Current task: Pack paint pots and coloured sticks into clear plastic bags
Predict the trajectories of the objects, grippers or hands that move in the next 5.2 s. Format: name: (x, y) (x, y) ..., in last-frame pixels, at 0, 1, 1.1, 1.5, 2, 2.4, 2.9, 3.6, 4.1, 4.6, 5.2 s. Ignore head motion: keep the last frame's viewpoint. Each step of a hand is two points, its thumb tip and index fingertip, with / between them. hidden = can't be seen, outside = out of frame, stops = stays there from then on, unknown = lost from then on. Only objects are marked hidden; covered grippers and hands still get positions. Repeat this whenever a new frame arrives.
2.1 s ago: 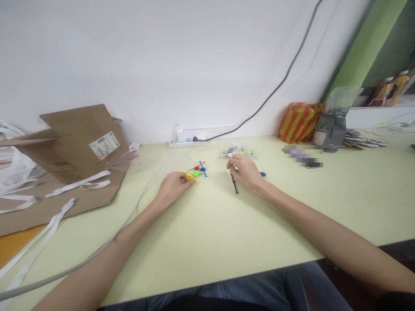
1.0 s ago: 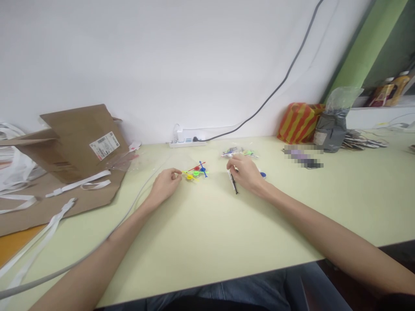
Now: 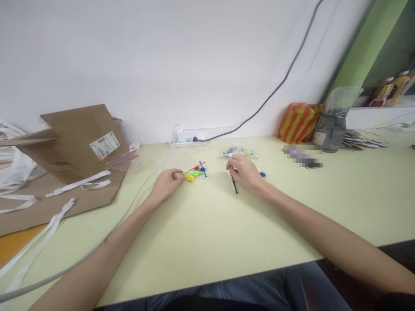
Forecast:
left hand: (187, 177)/(185, 174) (192, 180)/(190, 181) (192, 180)/(190, 181) (194, 181)/(191, 180) (189, 188)/(194, 183) (191, 188)/(195, 184) (181, 182)/(186, 182) (180, 182)/(187, 177) (187, 184)/(193, 186) (187, 184)/(193, 189) (200, 188)/(205, 192)
right hand: (234, 168)/(229, 172) (234, 168)/(229, 172) (234, 168)/(229, 172) (234, 169)/(229, 172) (234, 168)/(229, 172) (234, 168)/(229, 172) (233, 168)/(229, 172) (234, 168)/(229, 173) (233, 168)/(228, 172) (233, 168)/(228, 172) (236, 176)/(233, 180)

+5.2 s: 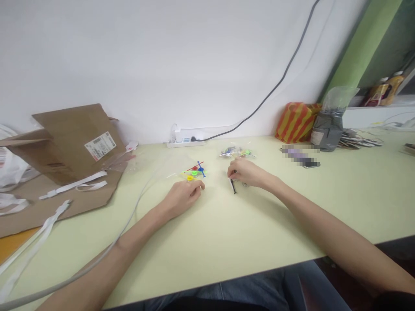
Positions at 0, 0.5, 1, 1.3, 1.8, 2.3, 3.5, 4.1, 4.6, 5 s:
white paint pot: hidden (234, 177) (220, 187) (215, 191) stops
white stick: (230, 183) (230, 183) (230, 183) (230, 183) (230, 183) hidden hidden (230, 182) (219, 189) (212, 184)
black stick: (233, 186) (233, 186) (233, 186) (232, 185) (228, 181) (209, 184) (212, 183) (206, 178) (208, 184) (208, 182)
left hand: (198, 189)/(203, 192) (197, 188)/(203, 192) (202, 190)/(210, 187) (209, 194)/(223, 185) (204, 191)/(216, 185) (205, 186)/(199, 198) (206, 185)/(203, 194) (203, 182)/(205, 183) (207, 183)/(210, 180) (206, 188)/(197, 198)
right hand: (234, 175)/(231, 180) (239, 178)/(238, 181) (224, 184)/(221, 188) (238, 181)/(233, 185) (233, 177)/(232, 182) (213, 182)/(211, 187) (215, 177)/(218, 182) (230, 177)/(230, 180) (216, 185)/(217, 187) (217, 175)/(218, 183)

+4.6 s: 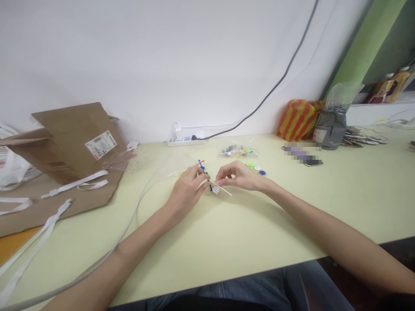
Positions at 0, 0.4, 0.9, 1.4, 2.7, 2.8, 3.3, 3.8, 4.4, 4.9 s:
white paint pot: (215, 190) (215, 190) (215, 190) (216, 191) (190, 167) (190, 168) (191, 167) (207, 186) (207, 183) (203, 181)
white stick: (220, 187) (214, 183) (216, 187) (216, 189) (193, 165) (193, 165) (194, 164) (207, 185) (207, 181) (203, 180)
black stick: (209, 183) (209, 180) (209, 180) (209, 180) (201, 180) (202, 180) (210, 189) (231, 179) hidden hidden
left hand: (208, 182)/(212, 179) (207, 187)/(198, 197) (209, 185)/(199, 197) (209, 191)/(201, 199) (191, 169)/(187, 180) (190, 169)/(188, 180) (191, 170)/(188, 181) (206, 188)/(197, 199) (198, 187)/(187, 195) (194, 187)/(186, 192)
right hand: (217, 184)/(218, 185) (218, 174)/(219, 182) (218, 185)/(224, 188) (221, 189)/(224, 191) (210, 185)/(205, 183) (210, 184)/(204, 182) (216, 188)/(213, 191) (223, 172)/(218, 175) (216, 177)/(217, 174) (212, 176)/(212, 172)

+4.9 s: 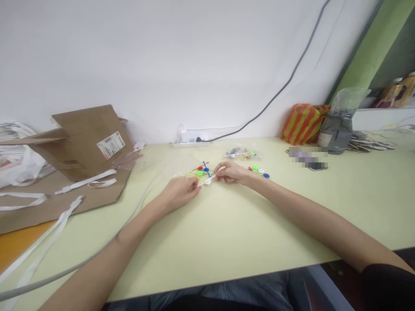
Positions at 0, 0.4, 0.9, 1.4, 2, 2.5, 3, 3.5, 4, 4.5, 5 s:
black stick: hidden hidden hidden (234, 176) (226, 181) (226, 183) (226, 183) (224, 182) (217, 185) (218, 190) (220, 192)
black paint pot: hidden hidden hidden hidden hidden (241, 170) (219, 194) stops
left hand: (199, 187)/(191, 192) (198, 185)/(191, 190) (196, 182)/(190, 188) (189, 170)/(185, 181) (188, 168)/(190, 176) (181, 163)/(184, 165) (192, 174)/(195, 175) (200, 183)/(204, 185) (211, 187)/(205, 197) (211, 191)/(204, 200) (214, 193)/(207, 203)
right hand: (216, 177)/(216, 173) (215, 175)/(216, 173) (213, 173)/(215, 171) (229, 160)/(226, 159) (231, 179)/(231, 182) (244, 169)/(242, 172) (225, 183)/(222, 182) (228, 182)/(228, 184) (220, 184)/(219, 187) (224, 188)/(224, 185) (224, 191)/(225, 186)

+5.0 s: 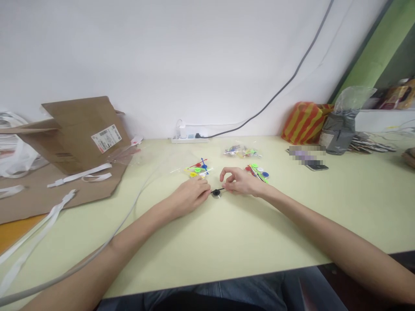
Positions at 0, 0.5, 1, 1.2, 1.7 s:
black stick: (217, 190) (218, 190) (219, 188) (222, 164) (212, 162)
black paint pot: (216, 193) (215, 192) (219, 188) (221, 164) (211, 162)
left hand: (211, 191)/(204, 200) (210, 189)/(205, 199) (191, 167)/(196, 168) (191, 168)/(196, 168) (189, 171)/(196, 168)
right hand: (222, 189)/(223, 183) (217, 193)/(214, 194) (222, 190)/(221, 191) (221, 165)/(222, 166) (211, 162)/(212, 162)

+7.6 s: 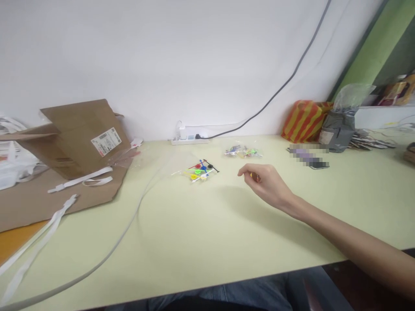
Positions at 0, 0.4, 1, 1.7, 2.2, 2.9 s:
clear plastic bag: (162, 166) (162, 166) (162, 166) (163, 165) (171, 159) (196, 154)
right hand: (248, 176)/(240, 178) (245, 176)/(237, 179) (248, 182)/(236, 184) (260, 173)/(251, 177) (260, 172)/(251, 175) (226, 168)/(218, 147)

